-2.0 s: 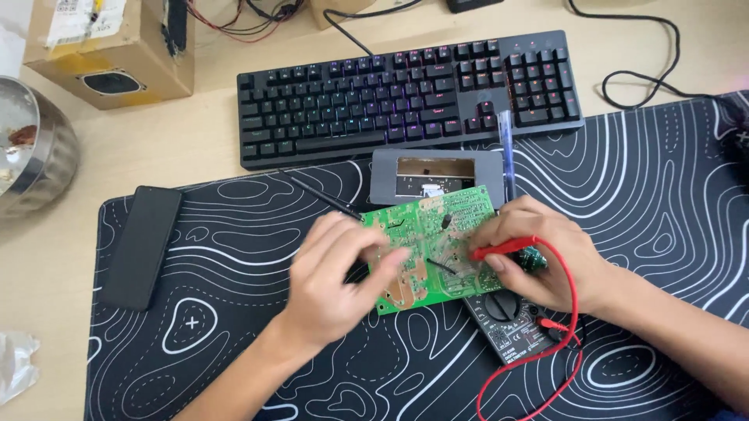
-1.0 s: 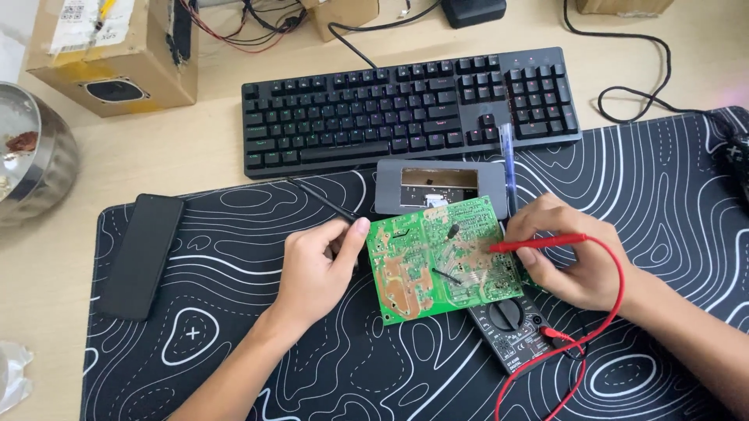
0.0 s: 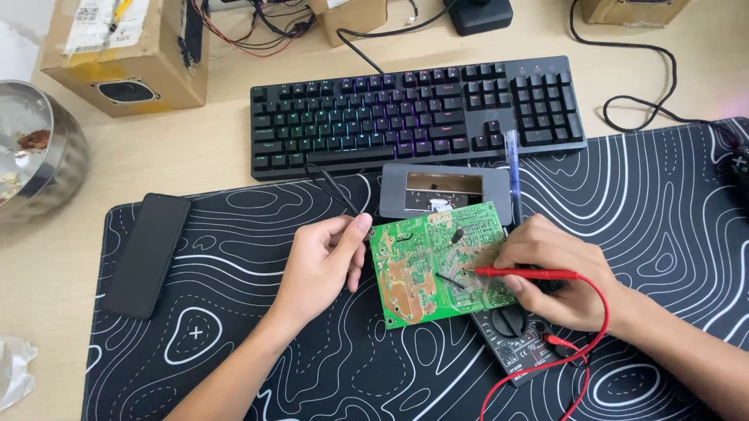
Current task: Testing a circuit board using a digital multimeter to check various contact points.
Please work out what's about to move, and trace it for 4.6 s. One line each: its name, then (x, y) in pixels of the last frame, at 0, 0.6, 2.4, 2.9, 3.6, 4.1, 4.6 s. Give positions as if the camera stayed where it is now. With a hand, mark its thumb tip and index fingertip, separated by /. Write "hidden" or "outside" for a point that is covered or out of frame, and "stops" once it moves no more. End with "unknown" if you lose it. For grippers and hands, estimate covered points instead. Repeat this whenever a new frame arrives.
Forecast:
red multimeter probe: (523, 274) (524, 273) hidden outside (641, 225) (533, 284) (532, 285)
black multimeter probe: (343, 199) (346, 197) (373, 191) (372, 190) (371, 191) stops
left hand: (365, 219)/(362, 256) (368, 232)/(362, 263) (371, 233)/(375, 249) (371, 233)/(375, 249) (372, 233)/(379, 247) (372, 234)/(377, 254) (374, 235)/(371, 263)

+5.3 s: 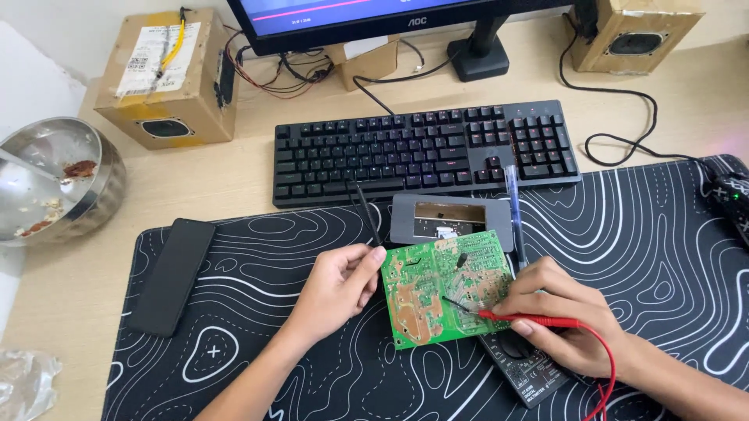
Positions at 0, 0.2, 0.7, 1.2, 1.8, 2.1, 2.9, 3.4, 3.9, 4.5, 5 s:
red multimeter probe: (527, 319) (527, 320) (513, 325) (512, 323) (512, 323) (517, 322) (535, 313) (545, 284) (550, 253) (532, 260) (527, 257)
black multimeter probe: (370, 219) (371, 216) (359, 216) stops
left hand: (382, 252)/(375, 284) (381, 249)/(374, 281) (379, 242)/(367, 283) (380, 244)/(391, 250) stops
right hand: (517, 323)/(496, 312) (517, 325)/(496, 313) (502, 330)/(482, 314) (501, 329)/(483, 314) (502, 329)/(485, 313) (506, 328)/(488, 313) (524, 312)/(506, 309) (532, 273)/(517, 287) (537, 240)/(520, 253) (517, 253)/(501, 253) (515, 250)/(496, 250)

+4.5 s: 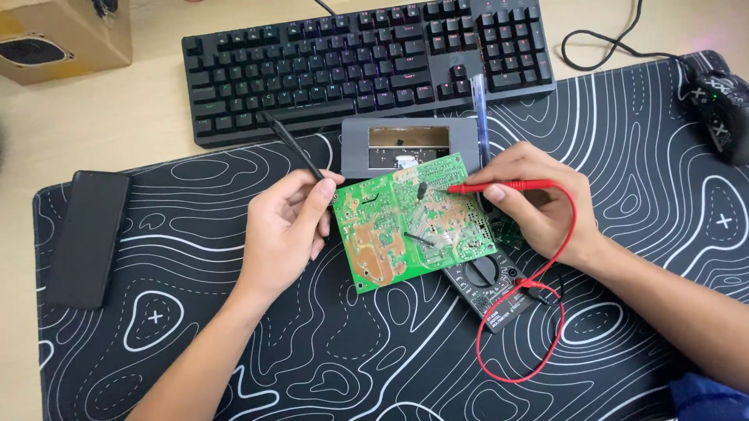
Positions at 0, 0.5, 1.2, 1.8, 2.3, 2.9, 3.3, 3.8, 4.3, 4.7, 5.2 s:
red multimeter probe: (501, 186) (496, 182) (501, 167) (516, 160) (510, 173) (505, 179) (499, 181) (498, 179) (496, 177) (505, 174) (515, 173)
right hand: (485, 179)/(467, 180) (483, 176)/(462, 178) (491, 156)/(470, 172) (507, 150)/(487, 168) (498, 169)/(479, 175) (492, 178)/(475, 175) (485, 183)/(470, 174) (485, 181)/(470, 172) (483, 178)/(469, 167) (493, 173)/(480, 165) (502, 168)/(489, 165)

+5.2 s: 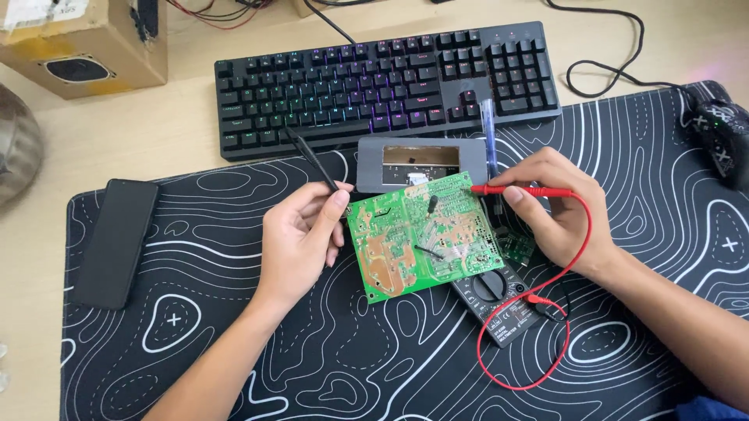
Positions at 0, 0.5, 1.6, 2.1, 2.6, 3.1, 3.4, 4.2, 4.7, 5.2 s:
red multimeter probe: (521, 192) (514, 195) (518, 198) (504, 200) (504, 196) (515, 198) (520, 201) (506, 212) (515, 205) (518, 206)
right hand: (508, 187)/(496, 184) (501, 194)/(488, 187) (502, 189)/(485, 187) (490, 197)/(476, 187) (492, 192)/(479, 183) (501, 189)/(488, 184) (504, 194)/(492, 187) (491, 209)/(481, 200) (497, 201)/(487, 194) (499, 198)/(489, 195)

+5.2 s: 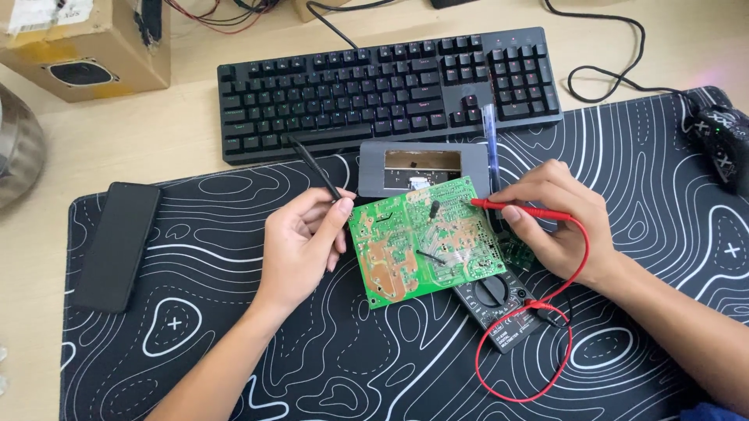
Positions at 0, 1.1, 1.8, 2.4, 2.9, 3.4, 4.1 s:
red multimeter probe: (520, 210) (526, 225) (523, 228) (525, 217) (513, 195) (509, 195) (516, 193)
right hand: (501, 203)/(491, 199) (508, 220)/(495, 218) (509, 222)/(492, 219) (511, 210)/(497, 210) (503, 192)/(484, 200) (501, 191)/(485, 203) (508, 189)/(493, 197)

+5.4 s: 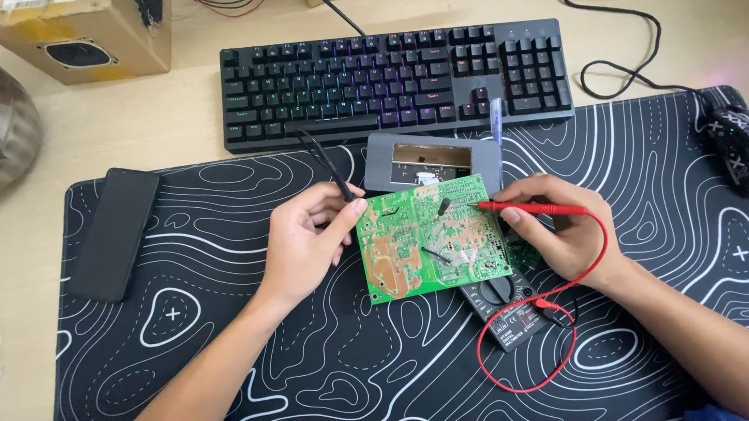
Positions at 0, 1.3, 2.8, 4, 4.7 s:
red multimeter probe: (530, 208) (521, 207) (513, 210) (528, 207) (535, 203)
black multimeter probe: (332, 172) (324, 165) (323, 171) (310, 189) (306, 192)
left hand: (360, 206)/(364, 200) (358, 203)/(362, 197) (360, 205)/(353, 207) (357, 199)/(340, 227) (345, 191)/(341, 227)

